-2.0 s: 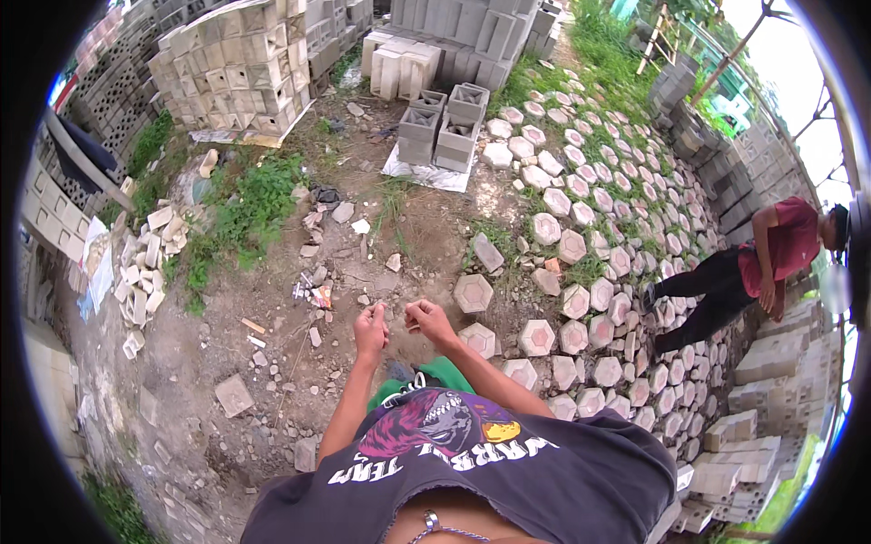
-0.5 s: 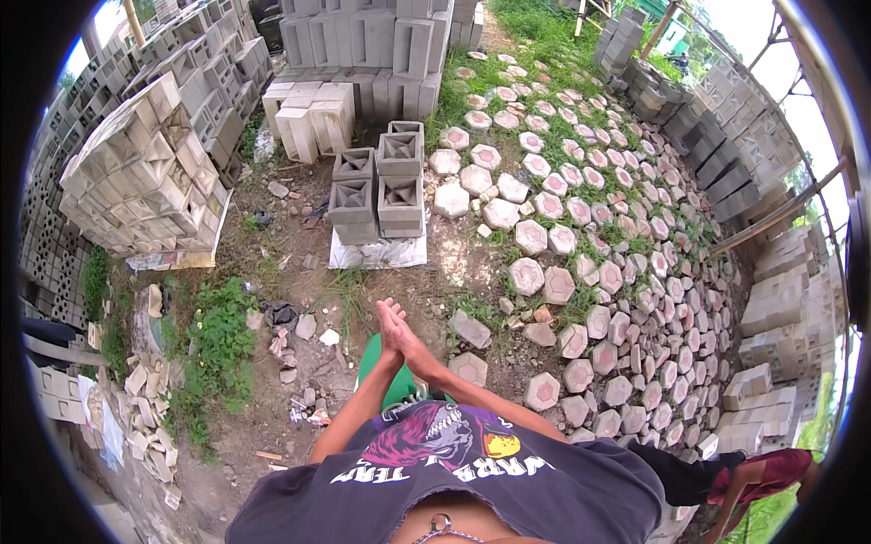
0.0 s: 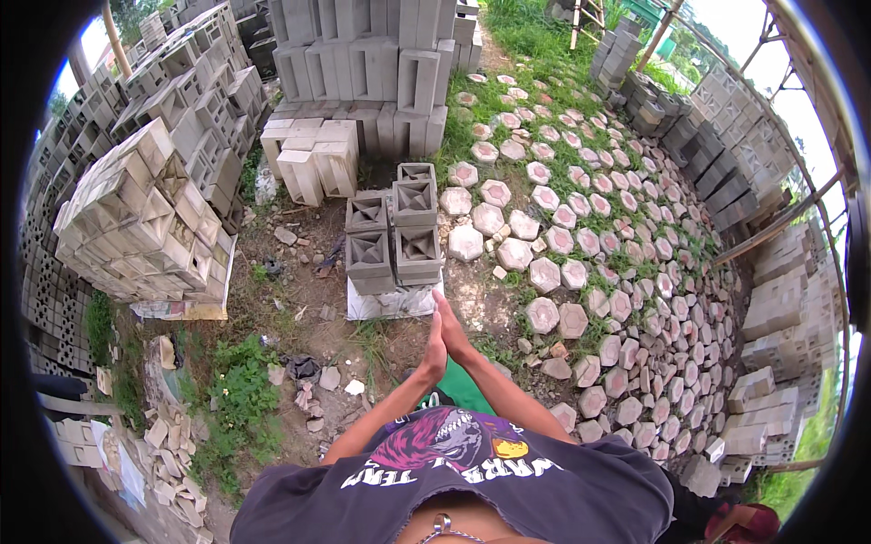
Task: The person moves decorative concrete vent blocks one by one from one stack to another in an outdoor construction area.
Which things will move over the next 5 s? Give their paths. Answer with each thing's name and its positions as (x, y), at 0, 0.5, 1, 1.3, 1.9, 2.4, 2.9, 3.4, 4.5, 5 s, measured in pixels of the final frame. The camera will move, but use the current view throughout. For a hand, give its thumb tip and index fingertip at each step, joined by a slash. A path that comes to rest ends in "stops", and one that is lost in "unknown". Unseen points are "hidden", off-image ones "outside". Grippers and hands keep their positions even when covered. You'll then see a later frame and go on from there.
dark gray star-pattern concrete vent block: (415, 199) (415, 199) (415, 199) (415, 199) (415, 199) (415, 206) (422, 225) (451, 247) (373, 236) (321, 364)
left hand: (430, 313)/(441, 301) (410, 248)/(415, 250) (394, 229)/(393, 236) (394, 210)/(395, 220) (391, 225)/(381, 233) (401, 213)/(395, 214) (405, 236)/(399, 237) (402, 247)/(419, 266) (331, 270)/(352, 274) (339, 427)/(339, 397)
right hand: (443, 301)/(433, 290) (465, 275)/(466, 275) (456, 238)/(456, 243) (447, 223)/(447, 230) (432, 214)/(444, 223) (425, 212)/(432, 210) (439, 236)/(442, 232) (482, 256)/(484, 249) (374, 196)/(367, 222) (284, 319)/(296, 344)

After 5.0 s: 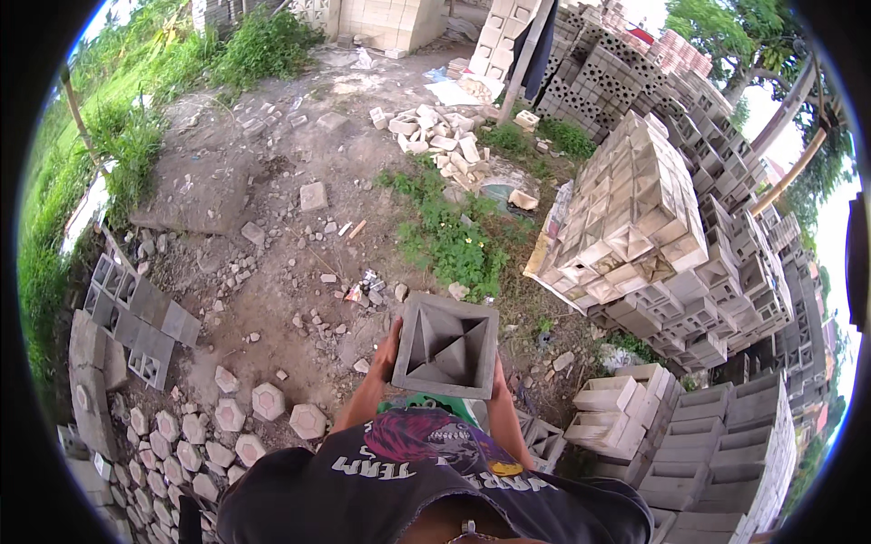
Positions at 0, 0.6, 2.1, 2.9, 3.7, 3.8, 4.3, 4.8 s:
dark gray star-pattern concrete vent block: (446, 345) (366, 332) (217, 283) (168, 270) (123, 314) (118, 318) (101, 318) (101, 317)
left hand: (393, 320)/(413, 338) (316, 362)/(337, 359) (199, 321)/(219, 319) (154, 300)/(170, 302) (122, 352)/(133, 350) (120, 357)/(130, 354) (99, 345)/(109, 343) (107, 334)/(111, 337)
right hand: (497, 341)/(474, 336) (392, 289)/(378, 304) (230, 249)/(229, 271) (183, 239)/(183, 259) (130, 288)/(138, 306) (125, 295)/(135, 312) (113, 295)/(122, 312) (115, 296)/(118, 310)

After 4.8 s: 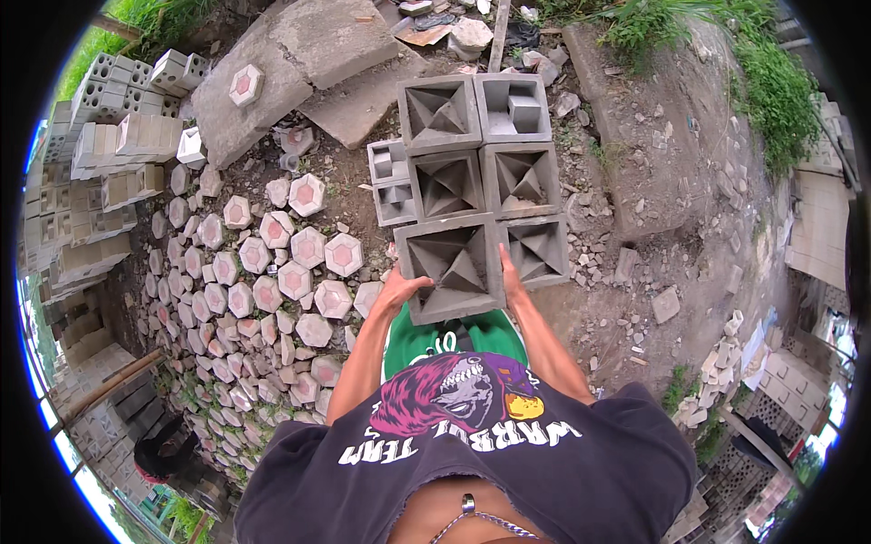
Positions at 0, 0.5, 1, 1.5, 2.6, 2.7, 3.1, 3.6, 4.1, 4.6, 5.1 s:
dark gray star-pattern concrete vent block: (450, 267) (429, 211) (433, 195) (434, 195) (451, 183) (451, 182) (454, 184) (454, 184) hidden hidden hidden
left hand: (426, 280)/(420, 264) (402, 228)/(399, 214) (411, 214)/(402, 197) (380, 186)/(399, 198) (407, 168)/(430, 173) (402, 173)/(426, 177) (424, 229)/(435, 249) (584, 340)/(564, 343) (587, 411)/(570, 412) (597, 469)/(587, 462) (557, 488)/(556, 483)
right hand: (502, 242)/(476, 243) (455, 230)/(461, 216) (464, 212)/(474, 197) (463, 224)/(473, 251) (472, 217)/(472, 232) (477, 222)/(476, 231) (503, 305)/(496, 305) (568, 365)/(554, 362) (561, 443)/(556, 436) (571, 470)/(565, 470) (540, 486)/(534, 481)

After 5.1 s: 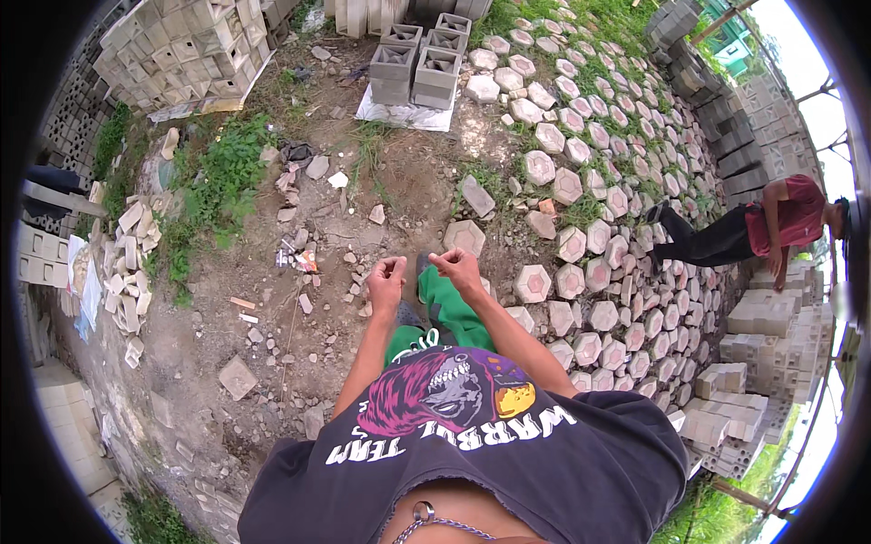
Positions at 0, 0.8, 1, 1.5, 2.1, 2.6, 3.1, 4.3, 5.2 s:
left hand: (404, 259)/(404, 264) (436, 117)/(424, 127) (450, 81)/(438, 95) (475, 22)/(481, 29) (541, 17)/(537, 18) (570, 10)/(560, 5) outside (659, 26)/(656, 24) (689, 50)/(686, 49)
right hand: (431, 257)/(441, 263) (474, 116)/(465, 131) (481, 102)/(475, 109) (513, 42)/(507, 44) (569, 27)/(559, 32) (587, 25)/(580, 28) (607, 4)/(602, 5) (668, 40)/(666, 41) (694, 58)/(692, 59)

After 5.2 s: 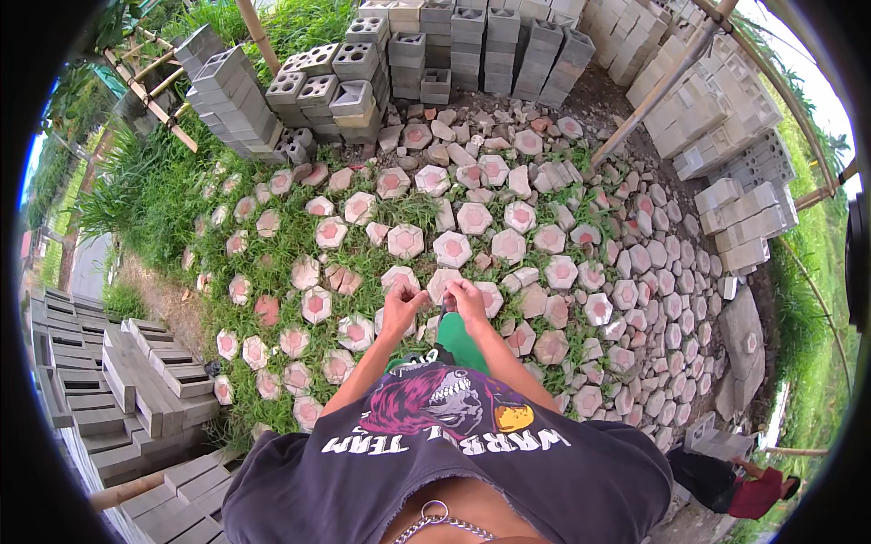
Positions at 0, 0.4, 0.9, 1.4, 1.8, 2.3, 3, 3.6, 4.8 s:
left hand: (424, 293)/(417, 298) (436, 218)/(425, 229) (413, 153)/(412, 170) (389, 96)/(395, 104) (381, 93)/(383, 101) (377, 76)/(375, 82) (399, 42)/(394, 39) (394, 54)/(385, 53) (461, 27)/(454, 38)
right hand: (449, 284)/(447, 286) (467, 211)/(464, 217) (454, 163)/(453, 168) (434, 110)/(433, 115) (444, 95)/(443, 101) (442, 86)/(441, 92) (417, 49)/(426, 58) (414, 50)/(418, 57) (480, 31)/(486, 41)

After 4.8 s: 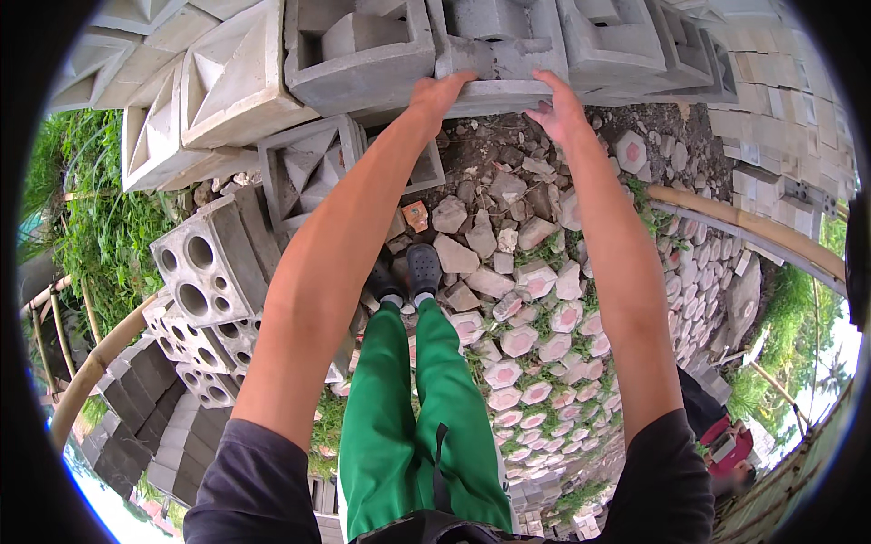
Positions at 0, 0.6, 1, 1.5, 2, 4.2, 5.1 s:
light gray four-panel concrete vent block: (498, 46) (506, 108) (460, 320) (412, 451) outside outside outside
left hand: (477, 75)/(442, 88) (468, 128)/(459, 136) (440, 312)/(433, 301) (427, 446)/(427, 425) (451, 543)/(440, 532) outside (552, 543)/(543, 540)
right hand: (536, 72)/(540, 79) (548, 153)/(553, 136) (524, 322)/(536, 290) (477, 364)/(472, 356) (408, 512)/(414, 489) outside outside

